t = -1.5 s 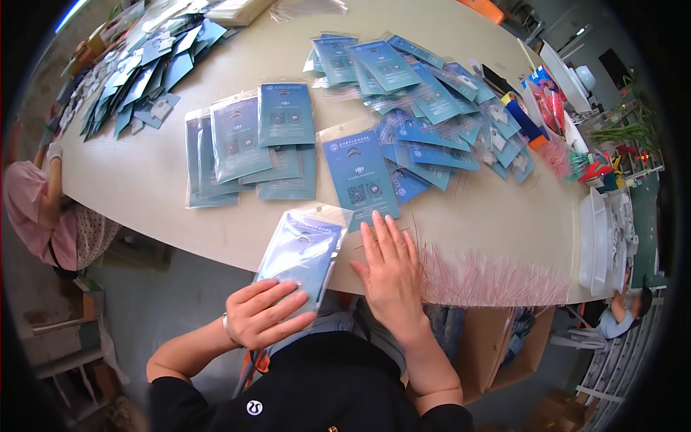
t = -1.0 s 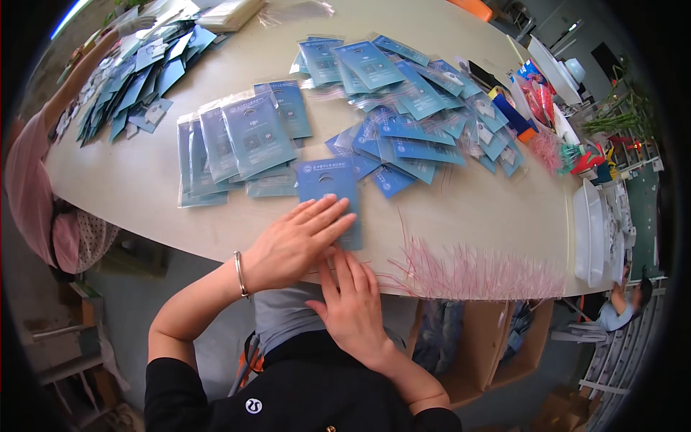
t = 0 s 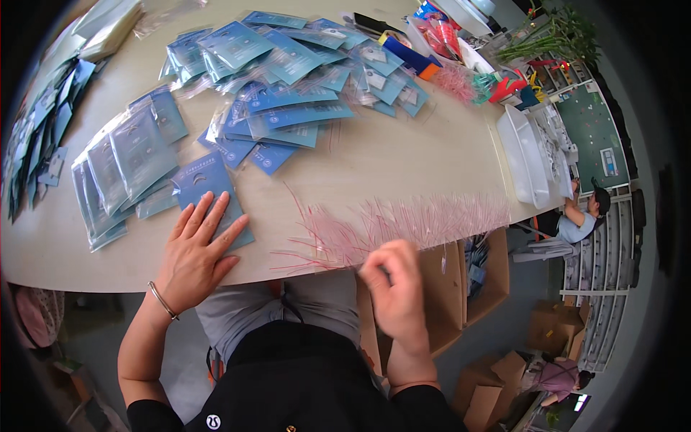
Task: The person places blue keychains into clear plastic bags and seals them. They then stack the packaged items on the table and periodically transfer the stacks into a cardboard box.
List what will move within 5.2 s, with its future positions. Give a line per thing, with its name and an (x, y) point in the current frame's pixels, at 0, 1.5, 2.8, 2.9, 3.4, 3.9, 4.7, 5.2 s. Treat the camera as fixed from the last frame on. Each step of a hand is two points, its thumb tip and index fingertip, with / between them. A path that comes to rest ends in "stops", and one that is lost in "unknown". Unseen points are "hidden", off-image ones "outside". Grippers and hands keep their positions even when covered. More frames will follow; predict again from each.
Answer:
blue card in clear bag: (212, 198) (216, 230) (216, 227) (216, 227) (212, 232) (139, 201) (136, 151) (136, 151)
blue card in clear bag: (225, 143) (225, 143) (225, 143) (225, 143) (225, 143) (225, 143) (211, 211) (227, 232)
blue card in clear bag: (271, 156) (271, 156) (271, 156) (271, 156) (271, 156) (271, 156) (280, 176) (304, 161)
left hand: (232, 258)/(245, 216) (214, 290)/(203, 286) (250, 285)/(264, 256) (251, 285)/(265, 256) (237, 288)/(258, 265) (169, 261)/(176, 241) (226, 250)/(240, 210) (254, 279)/(260, 271)
right hand: (361, 273)/(370, 270) (266, 272)/(273, 267) (285, 257)/(286, 251) (288, 255)/(281, 244) (288, 249)/(261, 232) (232, 217)/(233, 168) (271, 242)/(274, 206) (283, 256)/(273, 234)

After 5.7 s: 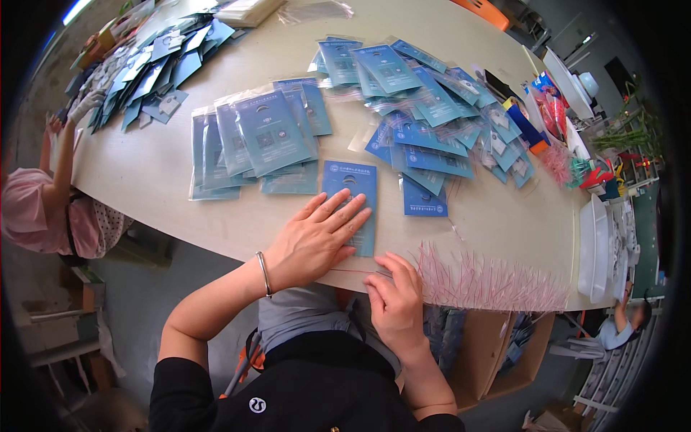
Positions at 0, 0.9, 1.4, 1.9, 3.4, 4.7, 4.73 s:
blue card in clear bag: (349, 205) (346, 200) (341, 196) (339, 194) hidden (348, 234) (348, 233)
left hand: (348, 251)/(367, 210) (341, 242)/(358, 200) (335, 237)/(353, 198) (329, 234)/(349, 195) unknown
right hand: (374, 284)/(373, 273) (340, 315)/(345, 312) (359, 269)/(366, 265) (515, 307)/(515, 309) (522, 308)/(515, 308) (364, 289)/(371, 283) (364, 290)/(372, 283)

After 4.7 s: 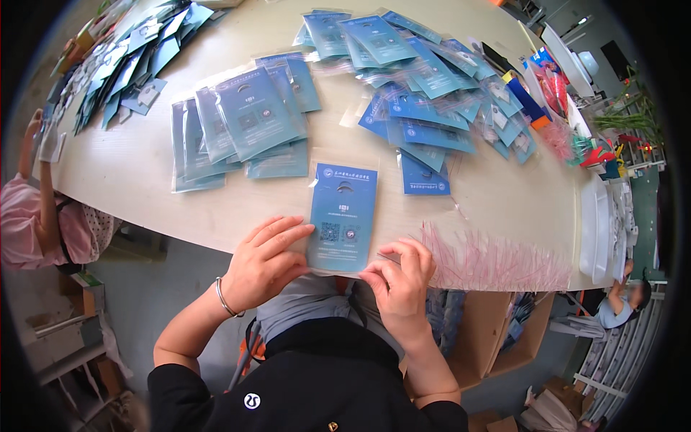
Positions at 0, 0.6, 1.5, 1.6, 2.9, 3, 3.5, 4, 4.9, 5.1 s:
blue card in clear bag: (343, 216) (340, 216) (306, 221) (300, 203) (289, 81) stops
blue card in clear bag: (435, 138) (435, 138) (435, 138) (439, 138) (343, 170) (346, 168) (347, 171) (345, 171) (333, 215) (333, 214)
left hand: (302, 274)/(296, 263) (298, 266)/(292, 264) (296, 279)/(314, 274) (288, 265)/(307, 259) (342, 234)/(369, 206) (339, 232)/(368, 204) (317, 234)/(351, 211) (306, 237)/(346, 215) (292, 279)/(303, 261) (296, 272)/(291, 265)
right hand: (363, 275)/(371, 268) (359, 268)/(375, 266) (404, 189)/(405, 158) (403, 184)/(402, 153) (395, 225)/(399, 219) (391, 231)/(398, 225) (570, 290)/(568, 290) (561, 291)/(559, 289) (359, 278)/(358, 265) (361, 273)/(364, 266)

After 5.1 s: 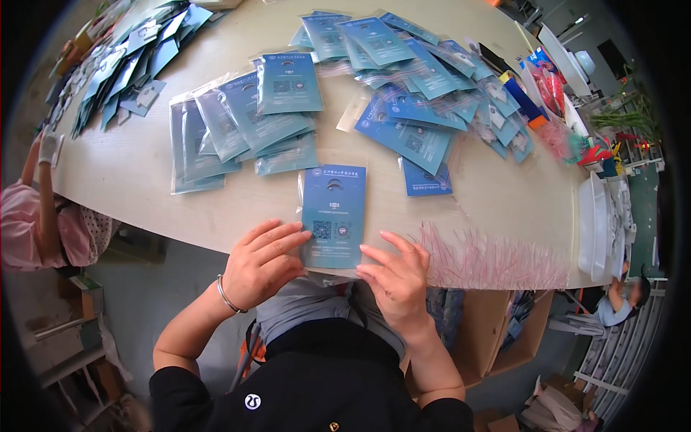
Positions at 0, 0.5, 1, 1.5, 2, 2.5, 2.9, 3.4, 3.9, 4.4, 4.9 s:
blue card in clear bag: (426, 178) (426, 178) (426, 178) (426, 178) (349, 188) (371, 184) (388, 181) (411, 177) stops
blue card in clear bag: (334, 215) (334, 217) (334, 215) (332, 213) (268, 96) (311, 91) stops
blue card in clear bag: (406, 136) (406, 136) (406, 136) (406, 136) (378, 145) (337, 174) (351, 170) (334, 193) (334, 188) (331, 183) (327, 181)
left hand: (297, 273)/(292, 266) (294, 263)/(289, 259) (291, 261)/(287, 258) (325, 281)/(351, 261) (270, 155)/(295, 128) (343, 232)/(359, 182) (340, 203)/(360, 162) (329, 258)/(344, 213) (322, 241)/(350, 205) (312, 236)/(343, 199) (307, 235)/(336, 196)
right hand: (362, 273)/(364, 266) (358, 266)/(369, 267) (358, 266)/(371, 267) (375, 264)/(382, 251) (327, 222)/(353, 167) (340, 271)/(350, 237) (304, 291)/(303, 253) (388, 239)/(391, 222) (356, 272)/(360, 270) (556, 289)/(552, 290) (538, 282)/(539, 285)

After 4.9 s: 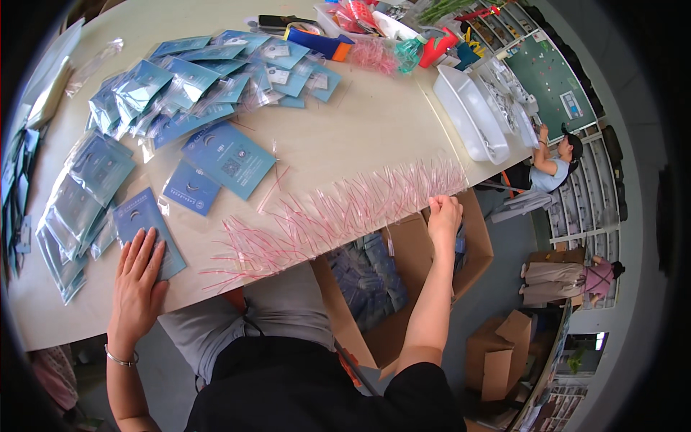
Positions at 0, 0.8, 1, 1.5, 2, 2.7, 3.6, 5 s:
blue card in clear bag: (191, 188) (191, 188) (191, 188) (191, 188) (191, 188) (191, 188) (150, 256) (144, 218)
blue card in clear bag: (148, 232) (159, 253) (159, 261) (164, 258) (164, 260) (156, 278) (90, 168) (90, 168)
left hand: (159, 285)/(158, 241) (177, 304)/(173, 269) (180, 319)/(170, 295) (171, 317)/(162, 315) (167, 315)/(159, 318) (185, 332)/(191, 318) (171, 290)/(181, 269) (162, 265)/(171, 232)
right hand: (429, 198)/(433, 200) (253, 293)/(230, 279) (217, 300)/(197, 290) (212, 294)/(210, 286) (205, 290)/(212, 281) (196, 251)/(203, 209) (227, 238)/(207, 216) (212, 334)/(219, 325)

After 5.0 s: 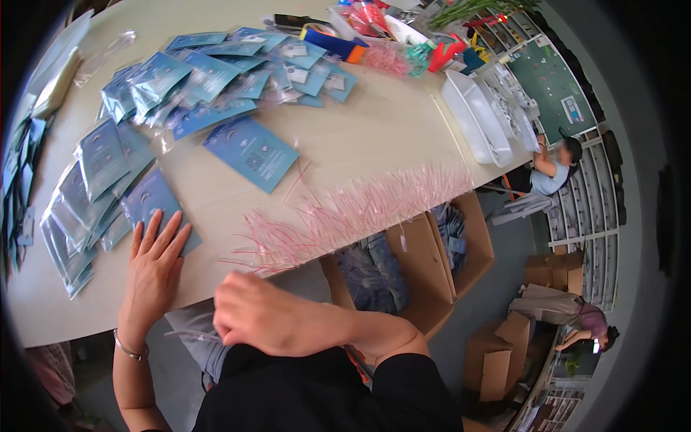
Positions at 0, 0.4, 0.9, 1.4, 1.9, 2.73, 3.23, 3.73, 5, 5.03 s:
blue card in clear bag: (158, 212) (157, 213) (154, 211) (170, 246) (180, 254) (183, 253) (186, 272) (90, 182) hidden hidden
stack of bagged blue cards: (92, 203) (92, 203) (92, 203) (92, 203) (92, 203) (92, 203) (92, 203) (86, 205) (182, 213) (255, 211)
left hand: (175, 260)/(185, 226) (167, 262)/(179, 226) (163, 262)/(176, 226) (188, 296)/(195, 265) (183, 323)/(172, 306) (174, 309)/(167, 306) (195, 323)/(201, 306) (71, 228)/(45, 221) (135, 310)/(103, 264) (186, 323)/(142, 271)
right hand: (231, 329)/(239, 320) (487, 188)/(484, 190) (467, 188)/(467, 190) (263, 290)/(241, 271) (227, 295)/(222, 289) (220, 285)/(232, 283) (232, 276)/(219, 264) (93, 172)/(134, 130) (271, 291)/(278, 163) (342, 298)/(327, 176)

